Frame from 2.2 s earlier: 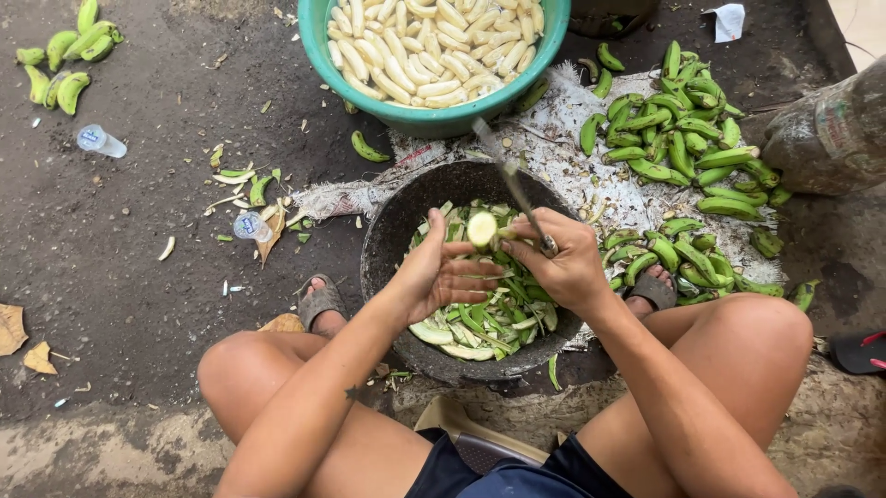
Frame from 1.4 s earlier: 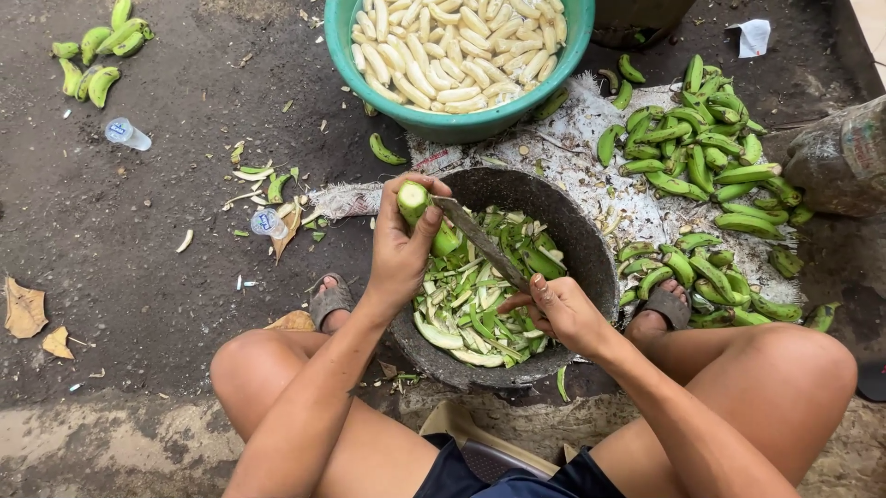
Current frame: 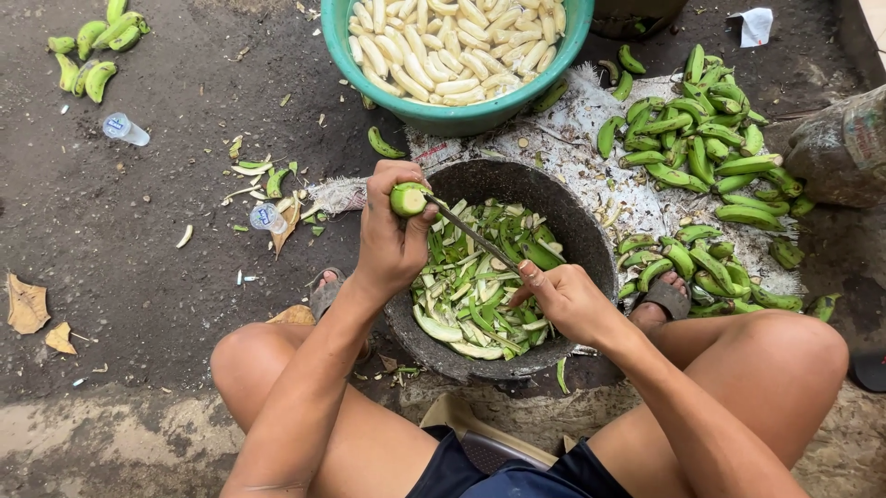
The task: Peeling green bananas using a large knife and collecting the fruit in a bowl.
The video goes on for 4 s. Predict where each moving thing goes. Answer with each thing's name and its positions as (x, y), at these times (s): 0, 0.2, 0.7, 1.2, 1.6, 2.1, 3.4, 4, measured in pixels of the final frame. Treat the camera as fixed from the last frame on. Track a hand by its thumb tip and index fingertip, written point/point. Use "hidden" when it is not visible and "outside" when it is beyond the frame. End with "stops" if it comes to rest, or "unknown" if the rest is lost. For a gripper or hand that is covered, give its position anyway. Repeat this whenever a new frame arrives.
large knife: (479, 239) (482, 242) (496, 229) (511, 162) (503, 174) (528, 169) (539, 157) (518, 185)
green banana with cut ends: (411, 202) (412, 202) (418, 195) (487, 233) (493, 236) (472, 222) (480, 224) (455, 225)
left hand: (431, 204)/(419, 182) (431, 205)/(417, 183) (417, 186)/(421, 161) (502, 235)/(484, 201) (510, 234)/(497, 205) (475, 214)/(477, 203) (467, 216)/(476, 203) (438, 197)/(468, 192)
right hand: (523, 265)/(517, 317) (525, 265)/(519, 318) (546, 252)/(516, 305) (494, 259)/(493, 251) (499, 253)/(498, 257) (524, 239)/(526, 264) (506, 254)/(509, 253) (529, 239)/(545, 261)

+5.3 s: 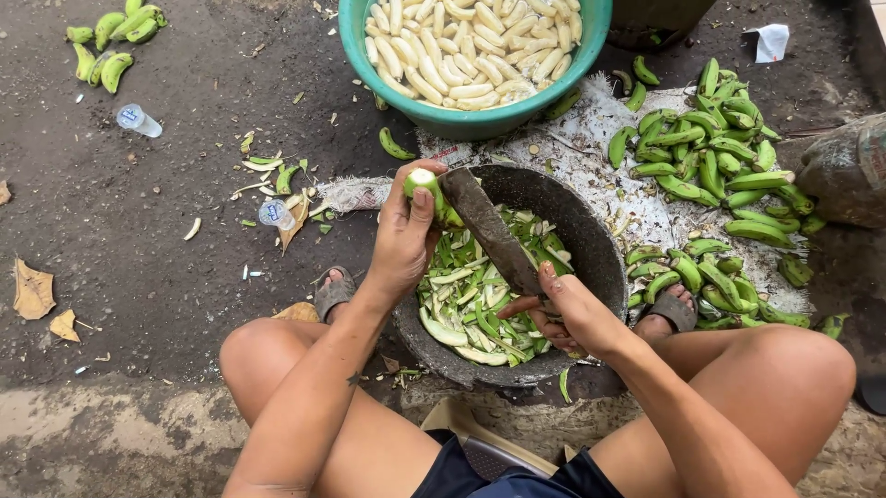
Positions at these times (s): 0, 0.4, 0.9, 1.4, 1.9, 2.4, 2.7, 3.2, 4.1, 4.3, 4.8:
large knife: (493, 235) (490, 244) (485, 236) (495, 243) (502, 239) (498, 241) (497, 238) (520, 207) (489, 248) (487, 247) (515, 231)
left hand: (407, 186)/(428, 169) (453, 207)/(447, 188) (440, 204)/(450, 186) (436, 193)/(444, 177) (440, 186)/(452, 179) (427, 177)/(445, 176) (418, 177)/(440, 174) (445, 175)/(455, 168) (404, 178)/(441, 176) (388, 172)/(430, 174) (361, 160)/(414, 164)
right hand: (543, 267)/(502, 314) (533, 274)/(501, 323) (533, 268)/(508, 322) (540, 273)/(533, 326) (548, 261)/(586, 320) (549, 266)/(580, 307) (542, 262)/(573, 312) (571, 243)/(537, 293) (535, 273)/(531, 329) (533, 277)/(558, 316) (562, 262)/(523, 315)

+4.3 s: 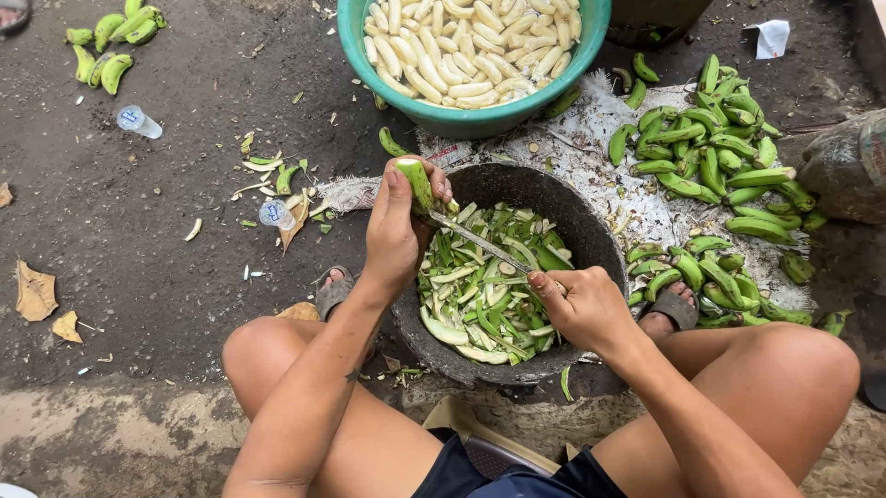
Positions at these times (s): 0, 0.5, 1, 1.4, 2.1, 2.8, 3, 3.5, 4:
large knife: (487, 246) (515, 230) (484, 271) (481, 273) (555, 184) (524, 174) (521, 176) (575, 150) (506, 245)
green banana with cut ends: (421, 187) (410, 193) (394, 204) (393, 208) (467, 226) (480, 238) (485, 239) (487, 253) (441, 210)
left hand: (387, 171)/(429, 173) (360, 159)/(413, 163) (349, 153)/(413, 176) (351, 165)/(409, 184) (423, 195)/(473, 212) (432, 208)/(478, 228) (441, 203)/(485, 232) (460, 201)/(492, 242) (419, 180)/(462, 190)
right hand: (534, 276)/(559, 314) (562, 260)/(524, 313) (538, 285)/(512, 358) (529, 292)/(508, 360) (511, 278)/(504, 271) (502, 265)/(506, 274) (503, 266)/(508, 276) (547, 247)/(550, 255) (548, 272)/(599, 283)

